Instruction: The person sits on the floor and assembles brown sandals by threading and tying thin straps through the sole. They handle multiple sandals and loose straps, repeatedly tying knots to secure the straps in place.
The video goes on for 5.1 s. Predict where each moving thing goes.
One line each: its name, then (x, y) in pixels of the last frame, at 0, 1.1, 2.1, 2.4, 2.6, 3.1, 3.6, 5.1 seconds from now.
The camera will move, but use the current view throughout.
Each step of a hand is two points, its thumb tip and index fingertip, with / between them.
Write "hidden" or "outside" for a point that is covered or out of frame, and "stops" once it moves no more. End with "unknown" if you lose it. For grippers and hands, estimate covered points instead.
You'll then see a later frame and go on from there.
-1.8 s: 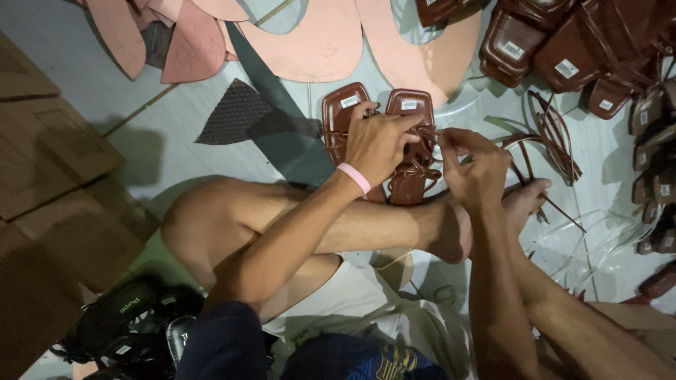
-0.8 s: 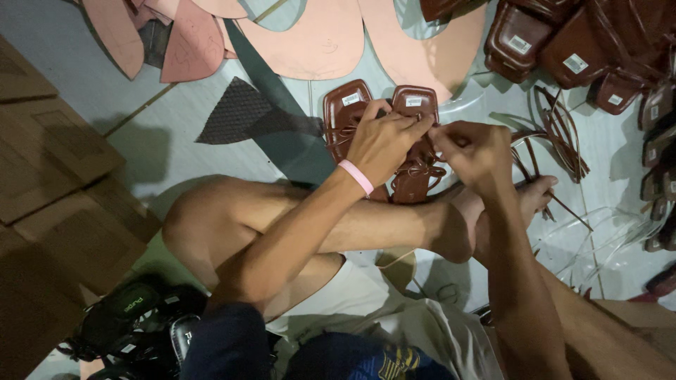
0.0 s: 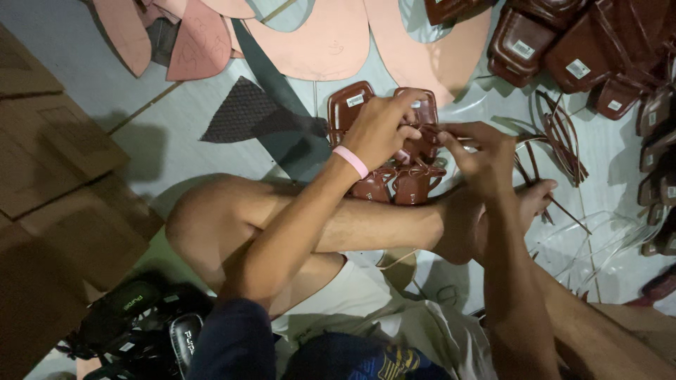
thin brown strap: (426, 129) (405, 123) (418, 129) (417, 127) (418, 125) (411, 126) (414, 129) (417, 126)
left hand: (413, 130)/(428, 97) (374, 117)/(387, 104) (409, 142)/(412, 137) (404, 138)/(405, 131) (404, 139)/(404, 133) (398, 134)/(404, 122) (403, 129)/(407, 127) (403, 140)/(417, 104)
right hand: (442, 135)/(446, 123) (416, 131)/(423, 115) (420, 136)/(425, 116) (417, 135)/(425, 115) (416, 134)/(426, 116) (417, 139)/(423, 116) (415, 138)/(421, 117) (434, 134)/(438, 118)

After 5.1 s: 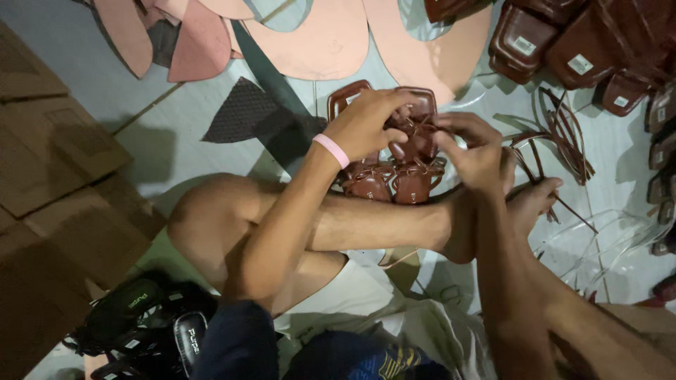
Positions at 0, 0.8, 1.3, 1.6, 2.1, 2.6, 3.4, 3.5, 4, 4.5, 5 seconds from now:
left hand: (404, 140)/(417, 104) (412, 126)/(408, 119) (404, 115)/(403, 116) (416, 122)/(405, 114) (417, 111)/(403, 111) (409, 135)/(411, 86) (423, 139)/(422, 123) (422, 132)/(423, 122) (421, 130)/(416, 125) (424, 134)/(424, 115) (405, 132)/(406, 121)
right hand: (435, 134)/(439, 118) (424, 135)/(428, 111) (414, 134)/(417, 120) (412, 135)/(423, 113) (414, 128)/(425, 120) (424, 142)/(436, 116) (437, 137)/(429, 129) (440, 132)/(438, 128) (452, 148)/(448, 133) (435, 132)/(436, 126) (437, 133)/(429, 128)

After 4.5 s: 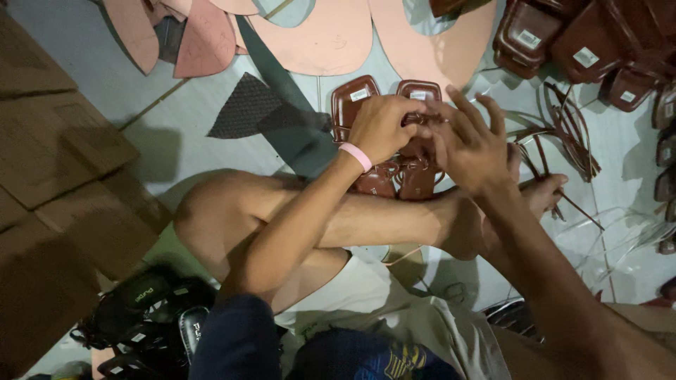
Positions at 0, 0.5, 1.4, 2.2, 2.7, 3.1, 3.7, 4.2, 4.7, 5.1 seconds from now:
left hand: (427, 130)/(427, 111) (408, 128)/(409, 117) (407, 149)/(430, 106) (408, 150)/(433, 95) (427, 140)/(433, 99) (425, 134)/(428, 103) (409, 132)/(428, 98) (419, 125)/(428, 109) (416, 106)/(427, 98) (430, 121)/(430, 116)
right hand: (438, 128)/(439, 122) (440, 129)/(432, 124) (441, 122)/(435, 114) (445, 123)/(436, 110) (435, 120)/(430, 116) (435, 117)/(428, 114) (439, 126)/(444, 116) (433, 131)/(440, 126) (447, 126)/(448, 115) (435, 130)/(441, 121)

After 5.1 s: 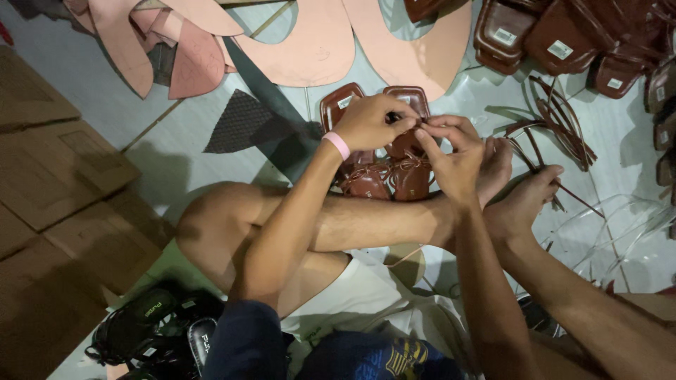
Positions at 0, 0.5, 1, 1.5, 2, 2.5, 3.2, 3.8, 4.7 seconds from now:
brown strappy sandal: (358, 158) (358, 158) (358, 158) (358, 158) (358, 158) (358, 158) (390, 206) (397, 151) (526, 209)
brown strappy sandal: (409, 146) (409, 146) (409, 146) (409, 146) (409, 146) (409, 146) (400, 169) (461, 152) (531, 119)
thin brown strap: (416, 123) (411, 121) (409, 123) (408, 120) (404, 122) (414, 141) (414, 141) hidden hidden
left hand: (414, 125)/(414, 120) (406, 110)/(400, 110) (385, 135)/(403, 103) (391, 146)/(400, 112) (399, 117)/(395, 112) (381, 71)/(381, 64) (347, 125)/(334, 108) (317, 99)/(305, 82) (373, 171)/(367, 140)
right hand: (420, 133)/(425, 124) (418, 131)/(423, 130) (430, 128)/(428, 122) (422, 122)/(424, 119) (405, 130)/(411, 117) (476, 127)/(472, 115) (405, 205)/(419, 174) (455, 164)/(472, 145) (495, 191)/(541, 157)

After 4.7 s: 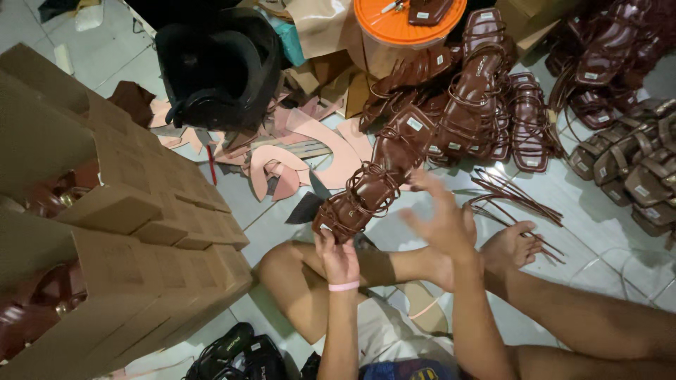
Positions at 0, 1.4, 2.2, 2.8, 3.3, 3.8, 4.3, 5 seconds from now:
brown strappy sandal: (354, 206) (558, 67) (584, 145) stops
brown strappy sandal: (393, 158) (571, 41) (602, 33) stops
brown strappy sandal: hidden hidden hidden hidden (327, 245) (279, 209) (282, 242) (286, 255)
brown strappy sandal: (528, 121) (528, 121) (500, 53) (516, 89) (345, 307) (365, 231) (347, 205) (323, 226)
left hand: (325, 229)/(319, 212) (355, 225)/(340, 214) (366, 190)/(351, 177) (358, 196)/(342, 184) (317, 242)/(323, 235) (282, 205)/(272, 199) (286, 231)/(257, 215) (287, 264)/(265, 250)
right hand: (401, 211)/(418, 177) (537, 79)/(541, 72) (467, 88)/(479, 73) (500, 79)/(517, 80) (332, 314)/(337, 295) (399, 228)/(393, 226) (356, 213)/(352, 215) (382, 238)/(375, 232)

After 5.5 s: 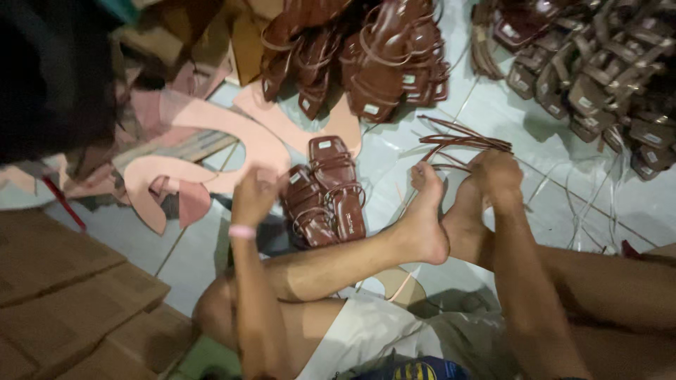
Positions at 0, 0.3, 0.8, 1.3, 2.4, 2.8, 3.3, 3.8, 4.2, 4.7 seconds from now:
brown strappy sandal: (339, 188) (339, 188) (339, 188) (339, 188) (371, 161) (371, 159) (376, 169) (379, 174) (380, 172) (380, 168)
thin brown strap: hidden hidden (428, 83) (357, 99) (368, 135) (381, 159) (385, 186) (386, 188) (383, 174) (389, 177)
bunch of thin brown straps: (467, 139) (457, 132) (479, 112) stops
left hand: (288, 177)/(277, 178) (296, 134)/(290, 129) (333, 131)/(335, 118) (349, 161)/(347, 144) (358, 157)/(360, 151) (358, 148)/(359, 145) (365, 161)/(363, 162) (360, 167)/(356, 166) (364, 166)/(355, 165) (362, 155)/(353, 158)
right hand: (475, 165)/(472, 166) (483, 155)/(482, 151) (439, 70)/(440, 72) (354, 65)/(358, 62) (388, 139)/(384, 135) (402, 175)/(392, 173) (391, 206)/(384, 189) (396, 205)/(393, 197) (402, 193)/(396, 181) (410, 209)/(413, 204)

